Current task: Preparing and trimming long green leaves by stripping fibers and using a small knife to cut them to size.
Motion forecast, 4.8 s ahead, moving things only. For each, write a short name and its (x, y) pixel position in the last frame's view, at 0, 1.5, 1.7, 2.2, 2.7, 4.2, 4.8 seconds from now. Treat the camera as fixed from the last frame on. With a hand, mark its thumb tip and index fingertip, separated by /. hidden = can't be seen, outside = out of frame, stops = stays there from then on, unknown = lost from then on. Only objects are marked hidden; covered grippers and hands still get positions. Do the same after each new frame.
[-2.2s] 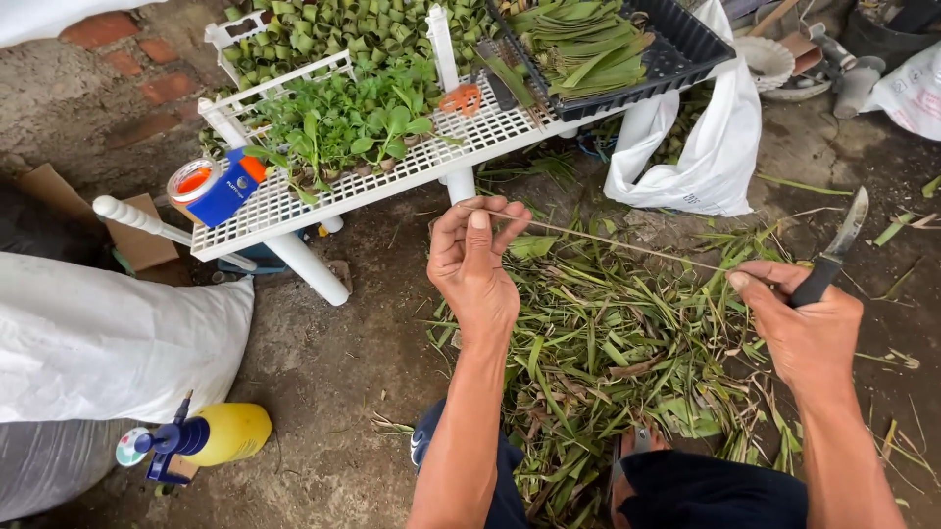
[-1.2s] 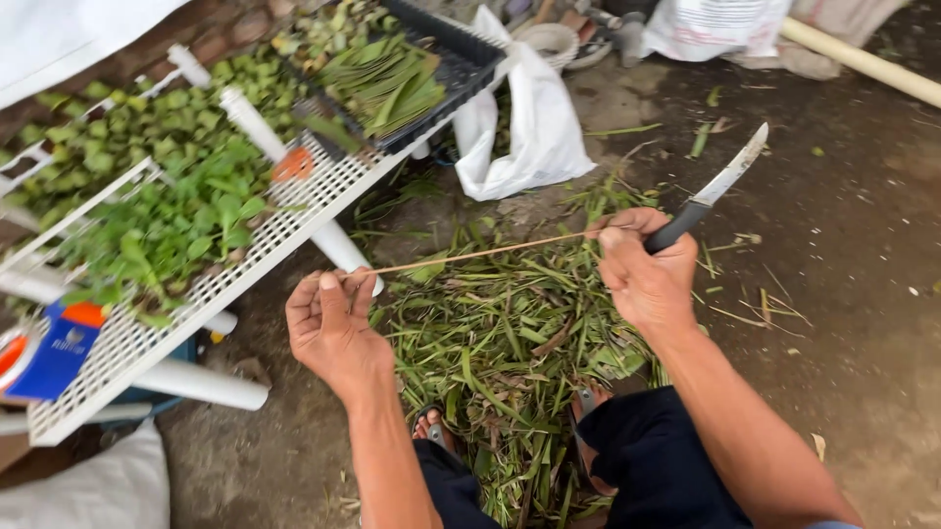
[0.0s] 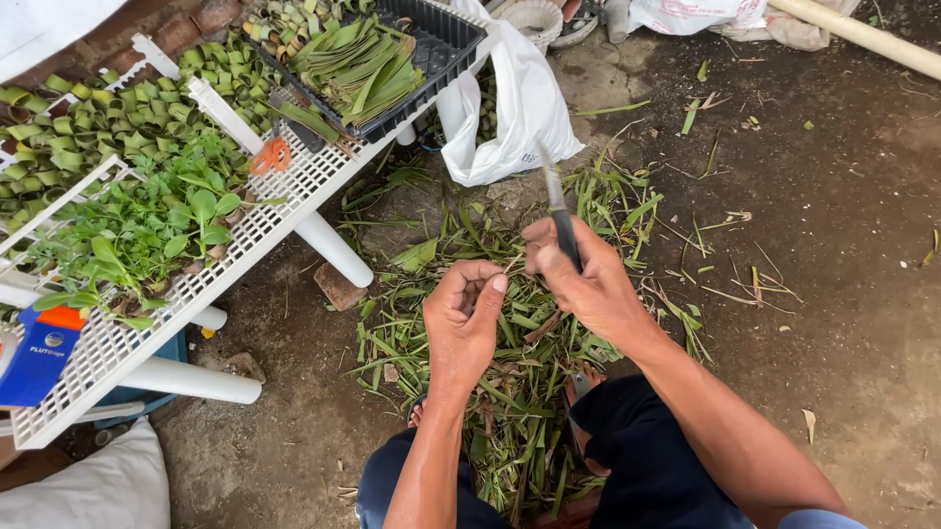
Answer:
small black-handled knife: (560, 215) (534, 274) (533, 277) (532, 276) (530, 277) (535, 284) (539, 284)
left hand: (498, 274)/(503, 276) (508, 276)/(516, 272) (509, 276)/(518, 272) (514, 278)/(520, 274) (511, 277)/(521, 279) stops
right hand: (534, 252)/(526, 236) (541, 286)/(521, 270) (540, 288)/(522, 272) (541, 289)/(524, 272) (543, 290)/(527, 272) (543, 294)/(530, 280) (554, 290)/(543, 275)

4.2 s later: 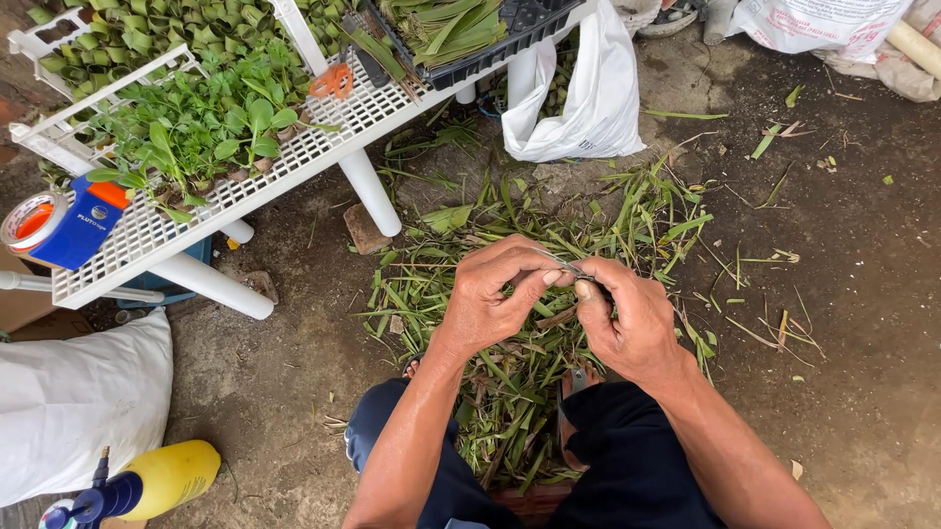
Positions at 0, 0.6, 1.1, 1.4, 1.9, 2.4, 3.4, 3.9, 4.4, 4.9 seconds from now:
small black-handled knife: (578, 273) (580, 275) (580, 272) (586, 272) (583, 267) (583, 267) (577, 265) (576, 266) (586, 253) (584, 253)
thin tan leaf rib: (560, 270) (562, 271) (562, 267) (566, 268) (562, 265) (563, 265) (557, 264) (537, 266) (555, 255) (555, 253)
left hand: (556, 265)/(567, 272) (560, 268)/(570, 271) (557, 263)/(567, 267) (560, 263)/(572, 267) (554, 262)/(566, 266) (558, 260)/(567, 267) (550, 258)/(559, 264) (549, 259)/(555, 269) (546, 249)/(554, 243) (546, 255)/(552, 250)
right hand: (583, 285)/(574, 268) (593, 284)/(587, 267) (595, 283)/(587, 267) (596, 284)/(592, 267) (587, 279)/(586, 259) (589, 279)/(587, 261) (591, 272)/(583, 256) (584, 273)/(577, 257) (595, 268)/(594, 251) (592, 267)/(593, 246)

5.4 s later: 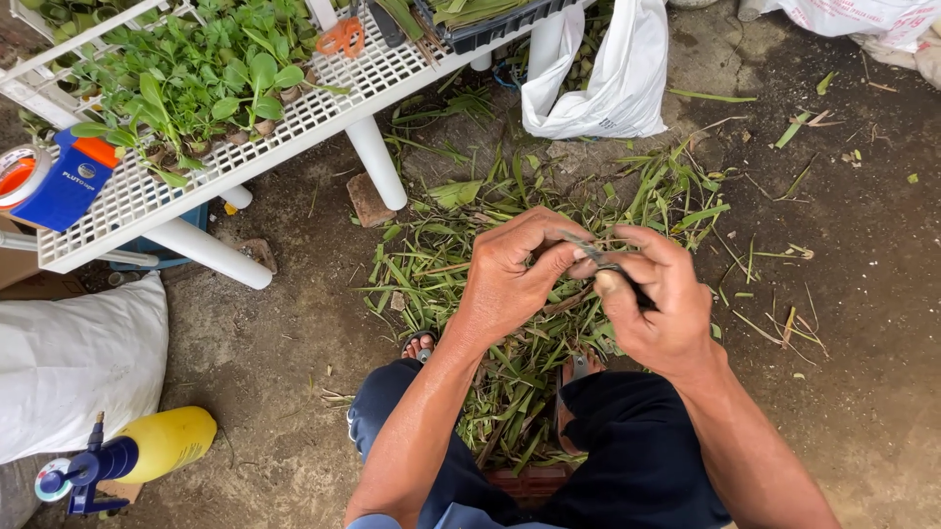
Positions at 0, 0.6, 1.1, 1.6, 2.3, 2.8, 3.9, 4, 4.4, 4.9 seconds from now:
small black-handled knife: (606, 263) (638, 262) (610, 265) (626, 226) (599, 255) (599, 257) (600, 277) (599, 271) (602, 261) (605, 255)
thin tan leaf rib: (573, 247) (479, 260) (472, 297) (576, 257) (506, 224) (503, 222) (504, 234) (502, 237) (501, 242) (491, 247)
left hand: (582, 241)/(591, 239) (582, 252)/(598, 248) (570, 244)/(586, 234) (572, 252)/(590, 257) (585, 249)/(586, 254) (584, 246)/(584, 260) (581, 264)/(596, 271) (585, 263)/(597, 273) (577, 253)/(592, 263) (580, 250)/(594, 257)
right hand: (603, 273)/(617, 231) (604, 247)/(606, 239) (602, 231)/(603, 231) (619, 231)/(631, 198) (601, 267)/(599, 248) (606, 268)/(602, 251) (601, 285)/(605, 273) (600, 281)/(604, 269) (613, 279)/(613, 264) (610, 275)/(615, 256)

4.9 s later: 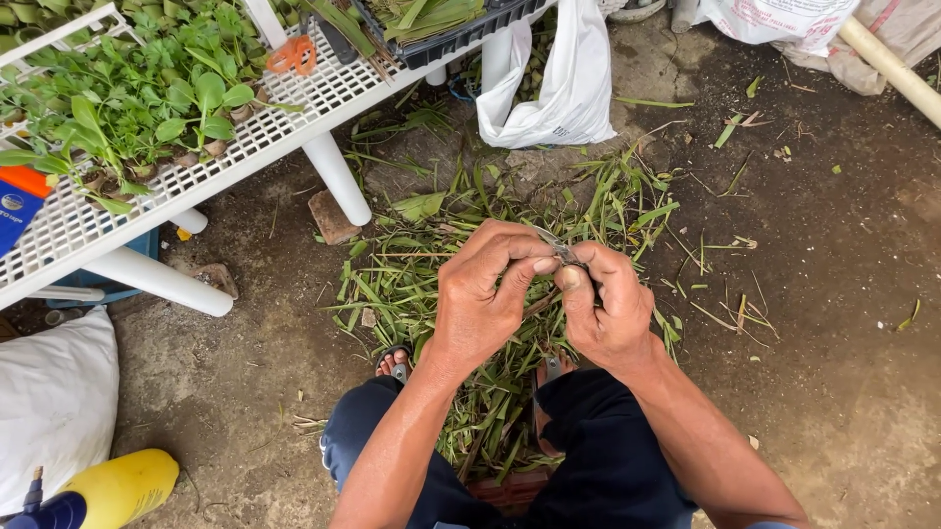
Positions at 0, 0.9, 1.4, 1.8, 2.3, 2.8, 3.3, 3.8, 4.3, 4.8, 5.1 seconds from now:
thin tan leaf rib: (456, 256) (455, 255) (455, 252) (455, 255) (453, 254) (452, 256) (458, 254) (458, 245) (468, 251) (535, 264) (552, 252)

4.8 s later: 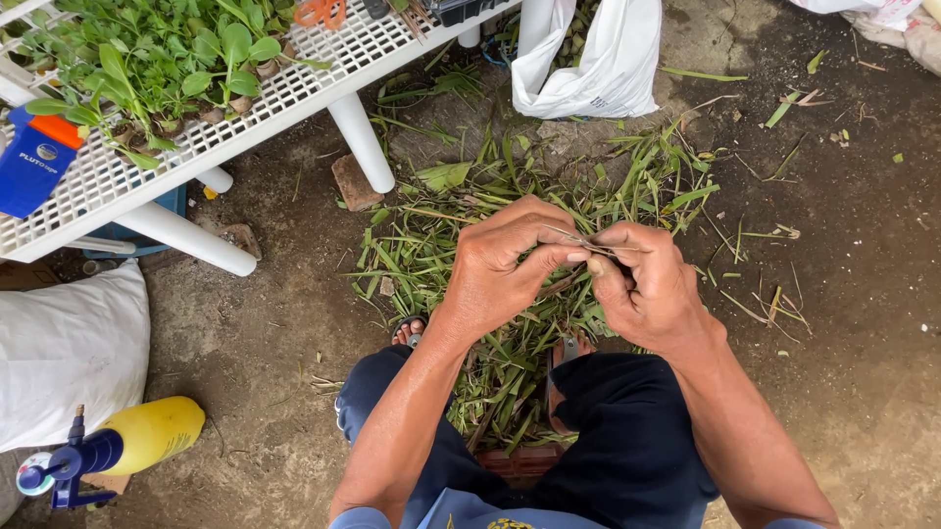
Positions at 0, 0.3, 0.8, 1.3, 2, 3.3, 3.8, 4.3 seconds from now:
small black-handled knife: (593, 247) (622, 238) (596, 238) (612, 234) (620, 228) (599, 247) (609, 241) (607, 245)
thin tan leaf rib: (566, 242) (586, 231) (601, 234) (648, 232) (679, 220) (673, 247) (672, 233) (661, 259)
left hand: (583, 249)/(586, 246) (569, 235)/(575, 225) (574, 231)/(579, 230) (554, 220)/(562, 223) (555, 221)/(572, 219) (573, 244)/(579, 242) (569, 235)/(581, 234) (573, 237)/(588, 215)
right hand: (600, 261)/(611, 242) (615, 247)/(620, 228) (591, 246)/(602, 225) (602, 239)/(603, 226) (621, 236)/(633, 221) (601, 255)/(598, 239) (610, 248)/(611, 235) (604, 250)/(599, 239)

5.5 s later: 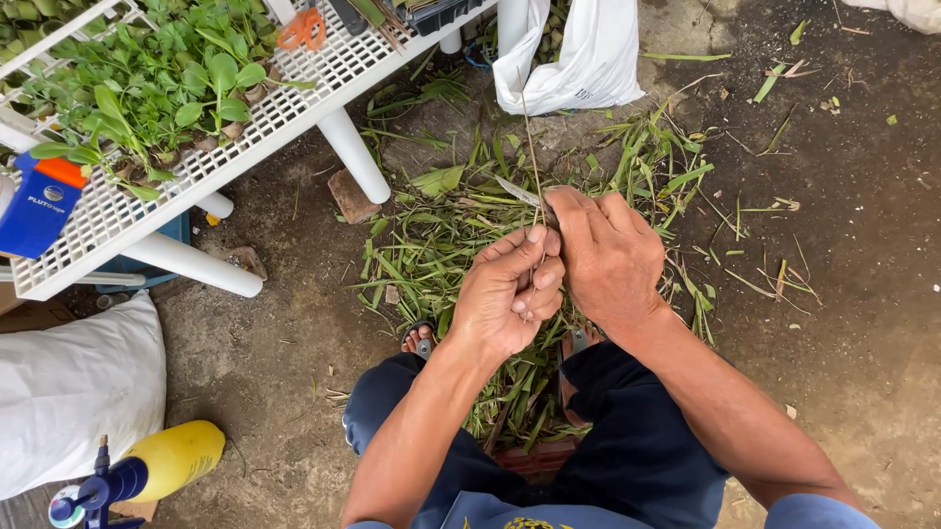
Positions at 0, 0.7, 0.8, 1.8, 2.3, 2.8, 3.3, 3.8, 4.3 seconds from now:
small black-handled knife: (547, 207) (550, 208) (548, 207) (614, 203) (595, 231) (563, 208) (594, 175) (588, 182) (581, 223)
thin tan leaf rib: (537, 184) (542, 182) (540, 176) (568, 190) (597, 175) (576, 153) (596, 137) (580, 136) (570, 162)
left hand: (540, 228)/(554, 246) (548, 230)/(561, 244) (546, 229)/(561, 245) (543, 250)/(551, 275) (536, 261)/(544, 282) (530, 225)/(548, 242) (530, 215)/(543, 208) (537, 213)/(551, 217) (529, 231)/(540, 227)
right hand: (559, 211)/(551, 193) (548, 230)/(549, 178) (555, 228)/(551, 180) (574, 223)/(565, 213) (567, 243)/(568, 250) (549, 206)/(549, 206) (567, 198)/(563, 203) (558, 203)/(554, 199) (558, 232)/(554, 230)

